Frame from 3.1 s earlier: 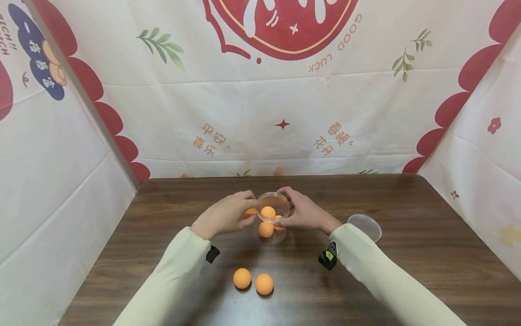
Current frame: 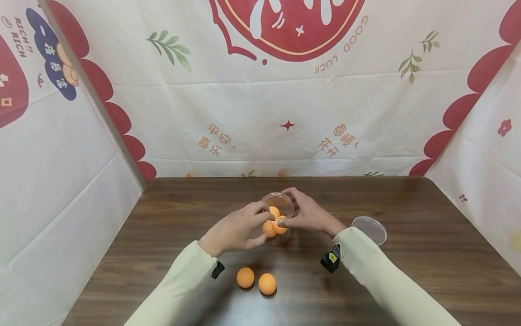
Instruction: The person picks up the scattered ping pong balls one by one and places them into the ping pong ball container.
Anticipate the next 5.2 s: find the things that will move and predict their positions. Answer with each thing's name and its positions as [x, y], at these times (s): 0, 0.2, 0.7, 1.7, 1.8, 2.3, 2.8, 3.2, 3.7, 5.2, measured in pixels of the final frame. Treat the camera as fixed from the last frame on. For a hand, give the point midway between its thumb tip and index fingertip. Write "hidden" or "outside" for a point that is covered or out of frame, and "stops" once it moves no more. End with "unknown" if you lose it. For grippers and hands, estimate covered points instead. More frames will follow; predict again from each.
orange ping pong ball: [267, 283] [267, 283] [267, 283] [270, 288] [270, 288] [269, 286] [268, 265] [266, 246] [269, 223] [278, 206]
left hand: [278, 228] [278, 236] [284, 268] [287, 297] [284, 297] [281, 293] [280, 271] [277, 251] [281, 224] [292, 209]

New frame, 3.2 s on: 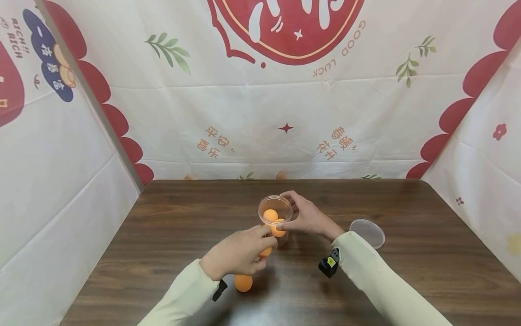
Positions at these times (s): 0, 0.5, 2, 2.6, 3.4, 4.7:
orange ping pong ball: [265, 249] [267, 226] [275, 209] hidden hidden hidden
left hand: [276, 254] [279, 227] [291, 212] [291, 212] [284, 209] [265, 234]

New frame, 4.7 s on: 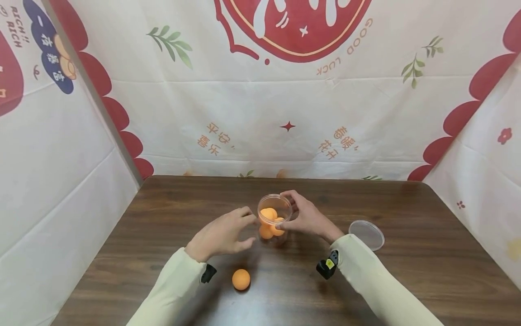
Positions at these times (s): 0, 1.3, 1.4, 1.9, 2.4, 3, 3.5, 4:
orange ping pong ball: [241, 280] [244, 281] [244, 281] [245, 278] [248, 257] [258, 234] [270, 211] [283, 205]
left hand: [265, 233] [260, 284] [259, 285] [259, 281] [263, 258] [272, 235] [285, 210] [296, 207]

